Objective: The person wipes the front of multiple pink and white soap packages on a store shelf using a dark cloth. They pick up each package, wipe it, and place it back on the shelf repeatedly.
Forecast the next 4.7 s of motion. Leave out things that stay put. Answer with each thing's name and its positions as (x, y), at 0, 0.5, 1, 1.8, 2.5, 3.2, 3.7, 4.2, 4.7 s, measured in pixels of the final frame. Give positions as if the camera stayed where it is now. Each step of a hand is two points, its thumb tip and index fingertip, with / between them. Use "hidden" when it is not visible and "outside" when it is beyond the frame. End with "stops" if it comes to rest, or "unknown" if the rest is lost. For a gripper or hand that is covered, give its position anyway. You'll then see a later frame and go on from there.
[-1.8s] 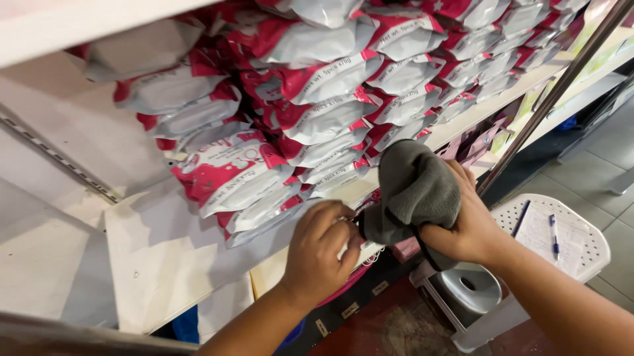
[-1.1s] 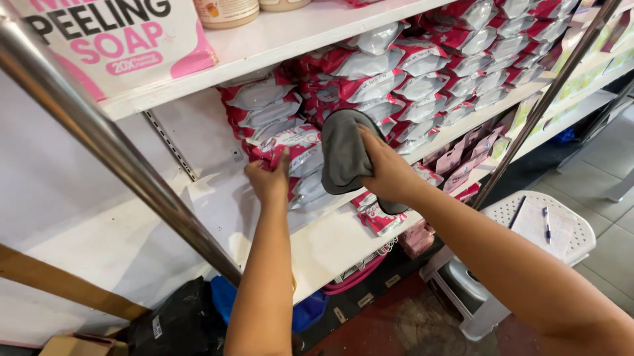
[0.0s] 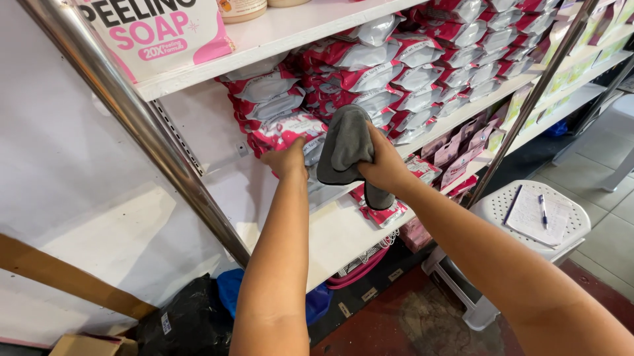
dark gray cloth: (347, 148) (346, 139) (387, 142) (424, 172) (442, 177) (465, 164) (430, 209) (434, 163) (392, 153)
pink and white soap package: (289, 135) (292, 142) (341, 152) (356, 147) (370, 173) (382, 169) (370, 157) (361, 180) (381, 206)
left hand: (302, 137)/(267, 154) (313, 175)/(285, 154) (362, 195)/(323, 157) (371, 182)/(333, 146) (356, 169)/(353, 158) (386, 186)/(366, 160) (371, 171)/(352, 150) (380, 206)/(372, 178) (393, 228)/(380, 181)
right hand: (360, 162)/(357, 117) (355, 150)/(352, 115) (382, 152)/(381, 116) (399, 177)/(407, 146) (424, 167)/(425, 150) (465, 146)/(444, 135) (415, 199)/(409, 179) (421, 178)/(430, 153) (374, 151)/(373, 143)

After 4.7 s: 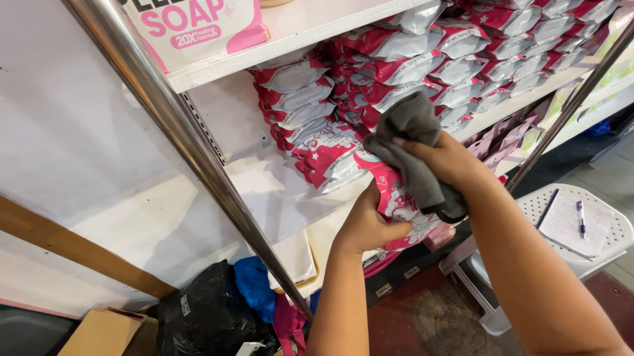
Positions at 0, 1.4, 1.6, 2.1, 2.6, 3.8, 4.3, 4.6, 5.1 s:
dark gray cloth: (416, 148) (430, 145) (420, 147) (462, 184) (466, 216) (433, 249) (475, 208) (480, 199) (475, 215)
pink and white soap package: (401, 203) (385, 192) (385, 192) (384, 176) (406, 191) (388, 175) (385, 176) (382, 171) (406, 163)
left hand: (412, 225)/(401, 177) (385, 179)/(382, 160) (380, 183)/(378, 163) (343, 167)/(341, 157) (353, 166)/(357, 162) (363, 174)/(350, 166) (366, 178)/(350, 169) (363, 175)/(345, 167) (386, 172)/(322, 160)
right hand: (397, 145)/(397, 137) (397, 169)/(416, 129) (397, 169)/(412, 130) (460, 166)/(444, 164) (464, 177)/(447, 167) (437, 221)/(419, 210) (457, 203)/(463, 186) (467, 208)/(464, 187) (454, 207)/(447, 195)

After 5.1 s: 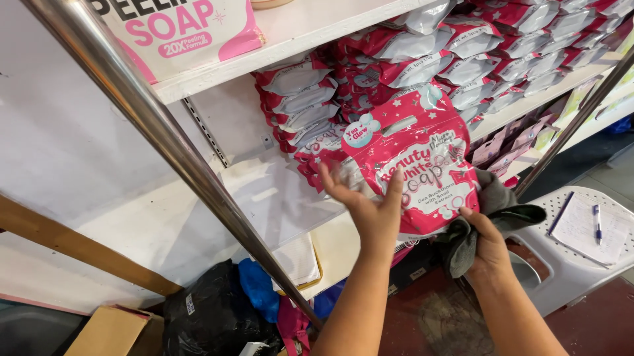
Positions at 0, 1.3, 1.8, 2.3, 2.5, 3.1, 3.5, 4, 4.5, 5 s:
dark gray cloth: (485, 218) (479, 271) (475, 227) (458, 231) (442, 226) (431, 217) (434, 216) (456, 208) (469, 193) (470, 187)
pink and white soap package: (416, 163) (439, 223) (434, 205) (409, 199) (408, 196) (406, 195) (404, 196) (416, 203) stops
left hand: (395, 173)/(330, 160) (439, 227)/(415, 212) (430, 219)/(415, 219) (405, 207)/(396, 211) (404, 202)/(395, 204) (407, 200)/(393, 208) (406, 203)/(397, 207) (428, 225)/(414, 209) (449, 222)/(450, 193) (448, 229)/(453, 199)
right hand: (464, 209)/(457, 196) (475, 245)/(470, 242) (466, 221)/(469, 214) (451, 228)/(453, 222) (437, 226)/(438, 219) (427, 218)/(427, 213) (429, 216)/(430, 212) (467, 200)/(454, 198) (475, 194)/(470, 176) (471, 183)/(472, 159)

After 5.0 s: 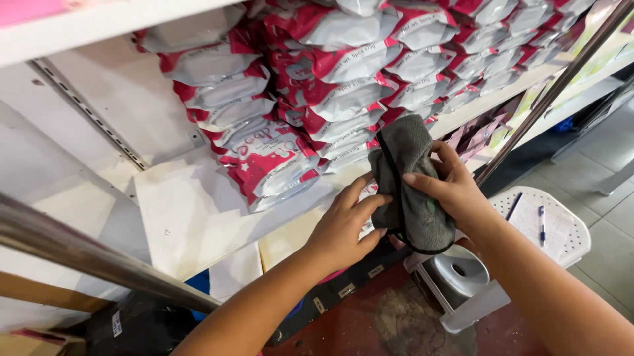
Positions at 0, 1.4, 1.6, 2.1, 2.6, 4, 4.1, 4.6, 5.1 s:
dark gray cloth: (410, 183) (354, 112) (331, 140) (327, 141) (325, 130) (351, 180) (354, 189) (368, 195) (285, 190)
pink and white soap package: (269, 158) (269, 158) (268, 133) (276, 139) (267, 140) (278, 145) (286, 146) (281, 189) (285, 186)
left hand: (382, 233)/(387, 198) (258, 133)/(251, 115) (276, 141)/(242, 143) (266, 151)/(269, 156) (259, 155)/(254, 155) (253, 186)/(245, 189) (258, 190)/(249, 188) (242, 179)/(238, 157) (287, 191)/(293, 171)
right hand: (410, 179)/(414, 150) (360, 92)/(369, 46) (333, 126)/(336, 90) (329, 130)/(332, 93) (327, 117)/(328, 92) (349, 150)/(326, 138) (358, 161)/(335, 146) (368, 170)/(353, 162) (291, 215)/(298, 169)

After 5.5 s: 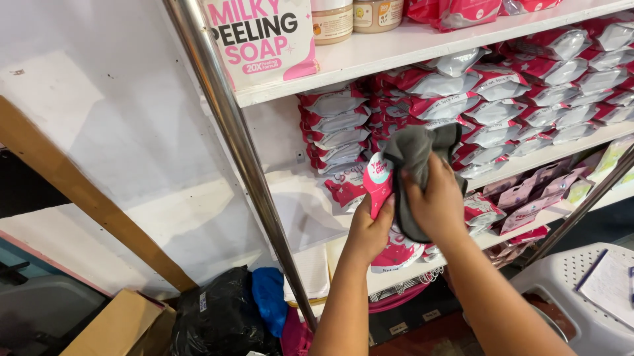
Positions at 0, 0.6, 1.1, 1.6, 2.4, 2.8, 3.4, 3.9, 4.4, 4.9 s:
dark gray cloth: (418, 168) (447, 175) (467, 167) (480, 213) (484, 223) (450, 234) (483, 224) (514, 228) (499, 285) (505, 298)
pink and white soap package: (391, 213) (396, 209) (402, 193) (416, 202) (422, 202) (406, 197) (432, 199) (435, 224) (441, 261) (453, 272)
left hand: (391, 197)/(393, 186) (377, 199)/(382, 189) (382, 197)/(370, 179) (374, 182)/(360, 170) (379, 189)/(369, 194) (371, 188)/(359, 198) (417, 222)/(392, 204) (411, 229)/(398, 215) (435, 261)/(413, 246) (453, 296)/(430, 266)
right hand: (404, 174)/(416, 154) (433, 177)/(441, 157) (451, 161)/(460, 147) (468, 175)/(452, 161) (462, 229)/(449, 219) (417, 246)/(428, 223) (463, 220)/(447, 210) (497, 236)/(503, 212) (487, 276)/(480, 268) (493, 287)/(501, 281)

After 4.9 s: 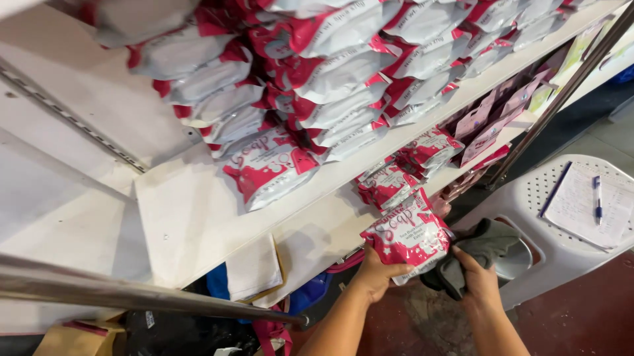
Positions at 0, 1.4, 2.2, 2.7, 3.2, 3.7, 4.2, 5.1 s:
dark gray cloth: (471, 257) (424, 197) (419, 184) (430, 185) (406, 190) (358, 186) (339, 199) (323, 185)
pink and white soap package: (409, 237) (381, 168) (377, 169) (385, 185) hidden hidden hidden hidden
pink and white soap package: (270, 167) (270, 167) (270, 167) (270, 167) (270, 167) (270, 167) (285, 172) (293, 179)
left hand: (409, 269)/(383, 234) (367, 164)/(359, 165) (371, 182)/(354, 182) (396, 220)/(393, 193) (365, 233)/(363, 195) (288, 213)/(273, 177) (278, 192)/(232, 162) (298, 216)/(223, 195)
right hand: (456, 247)/(465, 237) (417, 199)/(422, 185) (418, 184)/(418, 174) (433, 181)/(425, 175) (417, 196)/(418, 149) (361, 189)/(360, 144) (343, 197)/(337, 161) (328, 180)/(324, 156)

